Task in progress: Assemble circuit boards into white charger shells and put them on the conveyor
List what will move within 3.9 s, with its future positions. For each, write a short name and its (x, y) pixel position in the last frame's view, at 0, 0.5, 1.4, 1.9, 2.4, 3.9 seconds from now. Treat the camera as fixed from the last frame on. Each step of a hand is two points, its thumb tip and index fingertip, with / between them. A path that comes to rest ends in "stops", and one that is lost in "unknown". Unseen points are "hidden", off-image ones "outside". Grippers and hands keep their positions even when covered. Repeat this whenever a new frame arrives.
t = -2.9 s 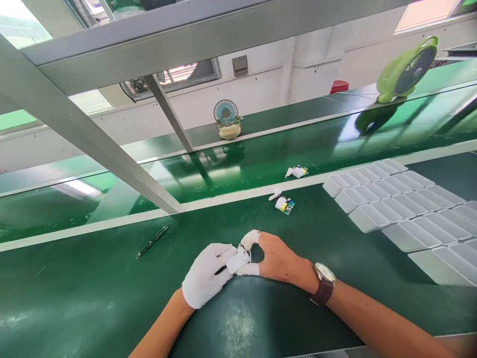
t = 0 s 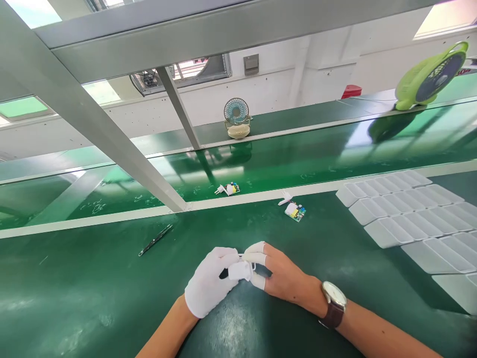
white charger shell with circuit board and plug: (240, 271) (253, 262) (297, 239) (273, 251) (269, 253) (223, 212)
circuit board with white plug: (230, 188) (230, 188) (266, 229) stops
left hand: (232, 270)/(242, 262) (216, 218)/(214, 207) (258, 245)/(260, 245) (263, 262)/(260, 239) (266, 263)/(264, 247) (221, 210)/(215, 202)
right hand: (252, 272)/(241, 263) (252, 263)/(247, 247) (279, 221)/(270, 232) (267, 234)/(259, 231) (267, 233)/(256, 236) (247, 287)/(249, 283)

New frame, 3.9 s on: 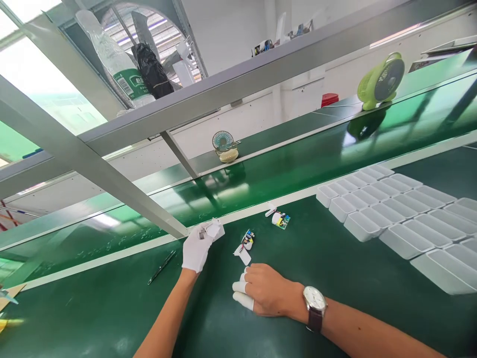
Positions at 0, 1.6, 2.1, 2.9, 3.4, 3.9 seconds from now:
white charger shell with circuit board and plug: (214, 231) (82, 251) stops
circuit board with white plug: (247, 242) (247, 242) (247, 242) (247, 242) (247, 242) (244, 254)
white charger shell: hidden hidden (366, 220) (219, 234) (220, 247) (219, 250)
left hand: (214, 229)/(209, 224) (289, 235)/(290, 220) (379, 265)/(377, 246) (221, 241)/(225, 238) (223, 253)/(229, 251) (227, 253)/(218, 237)
right hand: (237, 296)/(241, 294) (251, 253)/(248, 245) (252, 259)/(251, 253) (274, 223)/(270, 213) (280, 222)/(278, 219) (246, 272)/(251, 243)

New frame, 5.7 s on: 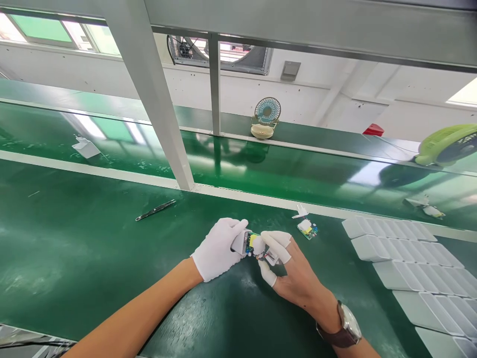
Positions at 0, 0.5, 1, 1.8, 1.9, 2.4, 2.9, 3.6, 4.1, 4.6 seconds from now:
circuit board with white plug: (254, 245) (256, 245) (255, 244) (255, 244) (255, 244) (251, 247) (253, 240) (254, 234) (254, 232) (255, 236)
white charger shell: (240, 242) (242, 244) (242, 244) (242, 243) (242, 244) (243, 246) (246, 241) (252, 242) stops
left hand: (240, 250)/(249, 222) (242, 250)/(252, 226) (241, 249)/(253, 227) (241, 249)/(254, 229) (243, 250)/(255, 228) (241, 249)/(251, 247) (245, 243)/(250, 231) (247, 238)/(247, 240) (248, 237)/(248, 238) (250, 239)/(251, 229)
right hand: (269, 258)/(261, 236) (268, 259)/(261, 234) (268, 259)/(261, 235) (266, 260)/(260, 236) (264, 259)/(259, 235) (260, 263)/(264, 231) (263, 255)/(255, 235) (260, 250)/(255, 236) (259, 253)/(253, 242) (258, 255)/(251, 249)

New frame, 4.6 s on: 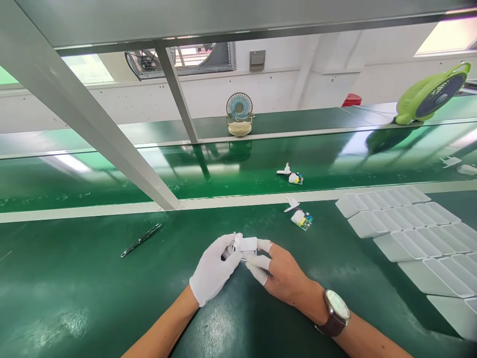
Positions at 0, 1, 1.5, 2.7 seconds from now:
left hand: (241, 249)/(242, 237) (241, 259)/(244, 265) (239, 262)/(239, 270) (237, 261)/(238, 270)
right hand: (253, 264)/(245, 260) (253, 263)/(247, 245) (260, 273)/(245, 264) (259, 269)/(249, 270)

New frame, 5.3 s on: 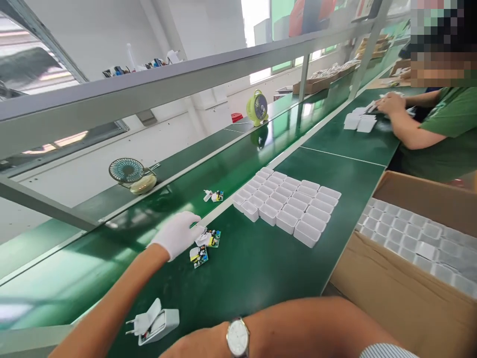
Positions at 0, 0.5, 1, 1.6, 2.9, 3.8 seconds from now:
white charger shell: (162, 324) (162, 324) (162, 324) (163, 328) (188, 309) (193, 316)
circuit board with white plug: (215, 196) (211, 201) (233, 240) (230, 244) stops
left hand: (199, 225)/(198, 222) (213, 206)/(213, 199) (224, 238)/(233, 238) (148, 334)/(147, 299) (160, 341)/(159, 320) outside/(146, 330)

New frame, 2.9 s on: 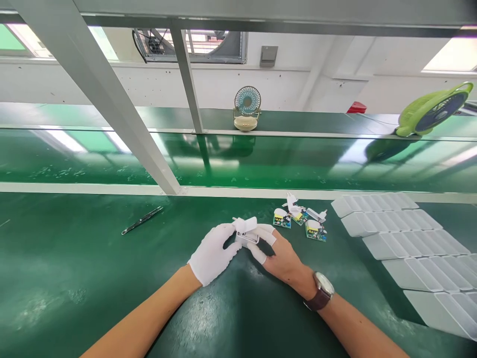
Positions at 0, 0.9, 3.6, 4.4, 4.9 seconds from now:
circuit board with white plug: (245, 228) hidden (106, 160) stops
white charger shell: (247, 238) (250, 246) (167, 159) stops
white charger shell: hidden hidden (354, 215) (234, 223) (235, 224)
left hand: (239, 243)/(243, 231) (247, 261)/(245, 232) (352, 217)/(342, 210) (235, 227)/(236, 220) (236, 232)/(242, 231)
right hand: (253, 244)/(246, 230) (252, 239)/(240, 244) (250, 248)/(253, 244) (290, 220)/(278, 208) (289, 220)/(276, 212)

